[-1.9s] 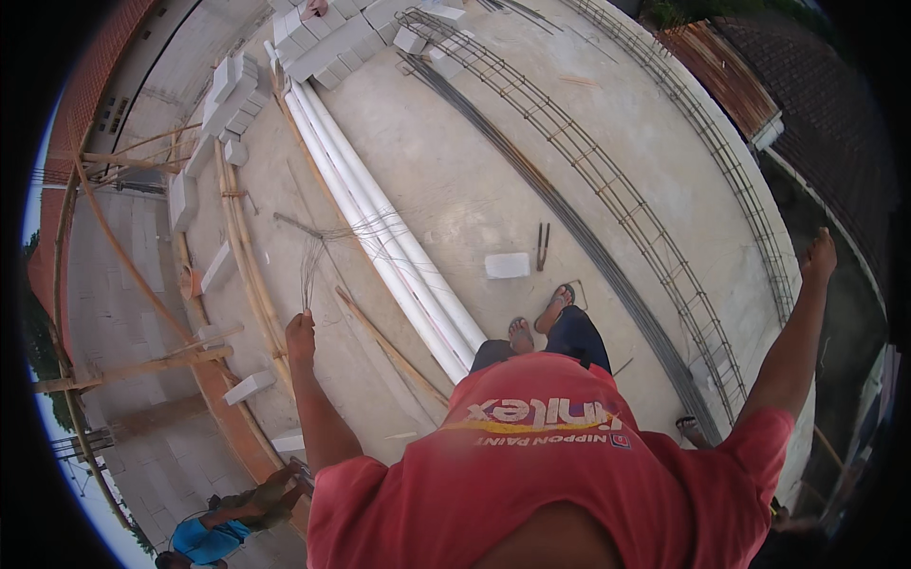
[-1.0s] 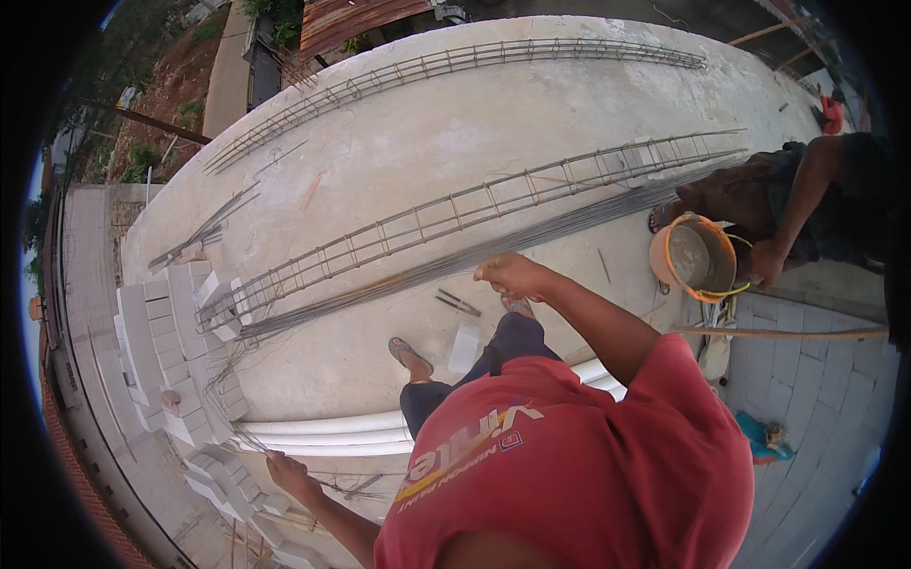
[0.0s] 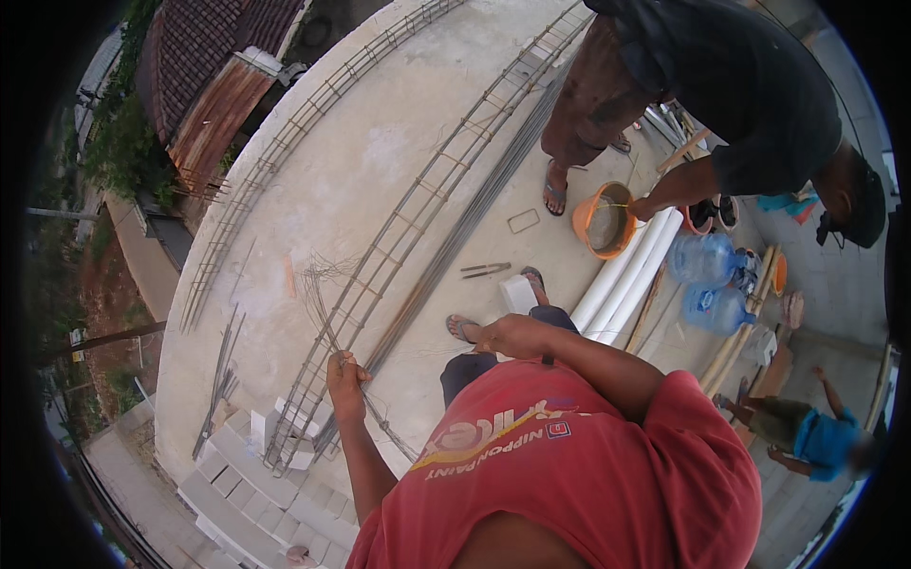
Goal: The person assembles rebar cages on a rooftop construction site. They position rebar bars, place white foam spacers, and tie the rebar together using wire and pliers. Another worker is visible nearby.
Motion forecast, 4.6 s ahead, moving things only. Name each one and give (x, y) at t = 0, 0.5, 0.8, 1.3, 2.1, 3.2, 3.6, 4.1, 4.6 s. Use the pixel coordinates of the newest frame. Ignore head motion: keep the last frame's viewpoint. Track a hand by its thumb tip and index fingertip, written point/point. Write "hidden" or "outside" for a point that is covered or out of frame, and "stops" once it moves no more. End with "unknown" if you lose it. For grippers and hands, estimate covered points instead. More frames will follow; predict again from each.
bundle of tie wire: (339, 356) (434, 352) (461, 375) (387, 424) (337, 461) (338, 437) (349, 393) (348, 372) (295, 374)
single strand of tie wire: (467, 333) (480, 350) (492, 362) (433, 418) (383, 450) (401, 417) (414, 362) (413, 331) (361, 335)
left hand: (351, 361)/(351, 355) (446, 359)/(445, 358) (479, 380)/(471, 380) (405, 429)/(396, 425) (354, 464)/(344, 459) (356, 442)/(347, 439) (369, 400)/(358, 400) (368, 373)/(357, 375) (313, 373)/(305, 375)
right hand: (488, 348)/(489, 349) (510, 338)/(508, 339) (523, 349)/(520, 347) (470, 405)/(471, 402) (429, 436)/(427, 430) (459, 399)/(453, 396) (472, 329)/(470, 331) (472, 283)/(474, 287) (434, 295)/(436, 297)

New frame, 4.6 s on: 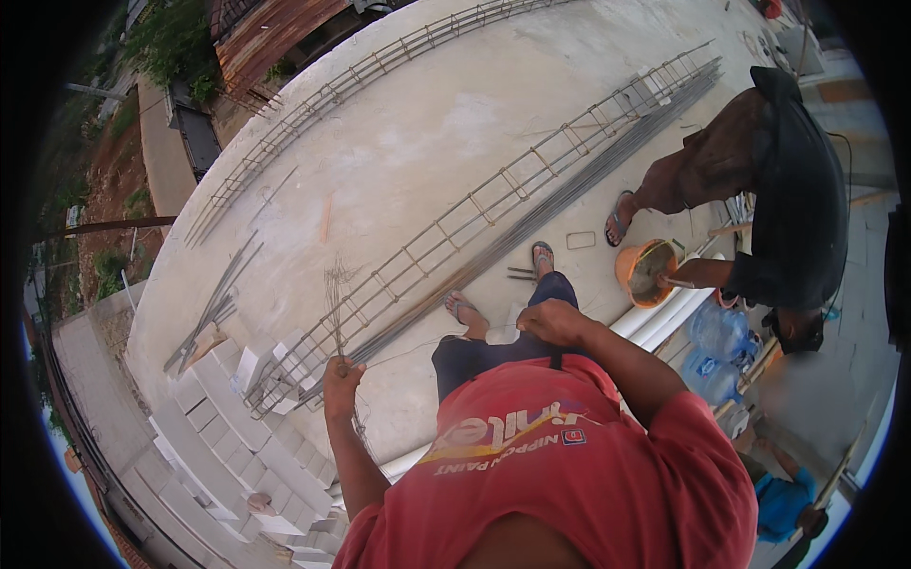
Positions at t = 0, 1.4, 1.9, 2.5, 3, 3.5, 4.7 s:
bundle of tie wire: (342, 363) (347, 267) (361, 269) (392, 267) (409, 256) (408, 232) (363, 307)
single strand of tie wire: (434, 343) (380, 231) (393, 238) (413, 219) (425, 222) (420, 227) (404, 293)
white block: (515, 319) (515, 319) (515, 319) (515, 337) (529, 318) hidden hidden
left hand: (364, 367)/(352, 365) (374, 239)/(372, 245) (388, 243)/(386, 248) (399, 246)/(399, 252) (408, 247)/(404, 250) (406, 248)/(402, 251) (397, 320)/(396, 317)
right hand: (525, 326)/(522, 325) (521, 288)/(524, 274) (511, 289)/(524, 277) (521, 328)/(534, 324) (512, 315)/(528, 310) (447, 285)/(443, 276) (444, 264)/(444, 257)

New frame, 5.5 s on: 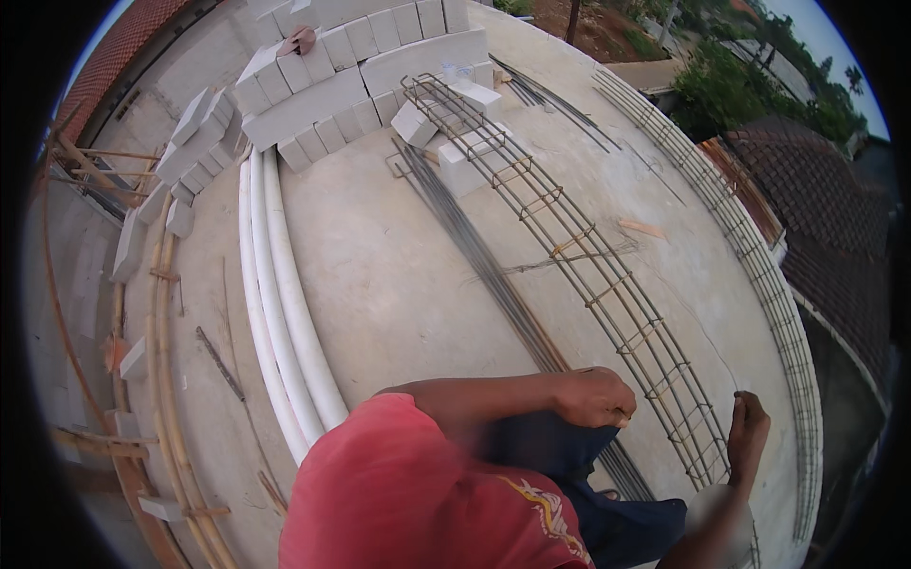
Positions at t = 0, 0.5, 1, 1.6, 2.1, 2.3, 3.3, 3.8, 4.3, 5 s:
single strand of tie wire: (697, 324) (687, 367) (711, 325) (705, 364) (684, 376) (680, 366) (730, 407) (729, 409) (722, 403) (712, 408)
left hand: (616, 423)/(612, 419) (676, 425)/(694, 394) (660, 335)/(655, 331) (655, 361)/(652, 360) (634, 328)/(632, 321) (624, 307)/(619, 302) (720, 397)/(711, 398) (719, 405)/(710, 406) (714, 402)/(703, 403) (706, 403)/(696, 403)
right hand: (744, 400)/(739, 397) (686, 411)/(687, 403) (641, 531)/(648, 542) (650, 514)/(685, 493) (721, 427)/(719, 424) (720, 422)/(717, 420) (727, 427)/(747, 410) (732, 423)/(742, 407) (734, 412)/(722, 414) (726, 413)/(721, 412)

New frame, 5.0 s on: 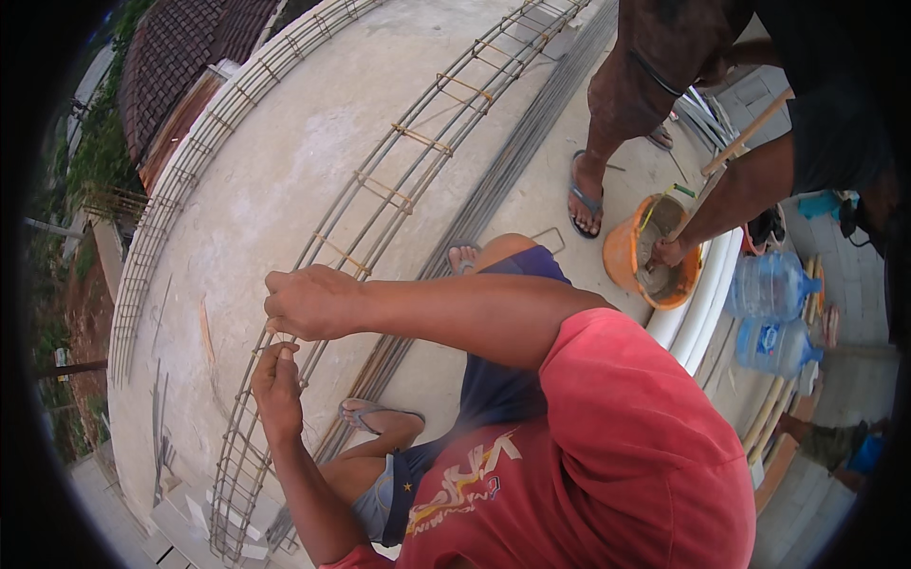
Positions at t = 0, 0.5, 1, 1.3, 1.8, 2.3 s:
single strand of tie wire: (285, 337) (284, 328) (294, 318) stops
left hand: (284, 349)/(294, 347) (276, 336)/(288, 336) (281, 333)/(294, 326) stops
right hand: (276, 328)/(283, 319) (287, 331)/(292, 324) (315, 322)/(318, 318) (291, 315)/(291, 311) (303, 324)/(294, 314) (302, 327)/(306, 313)

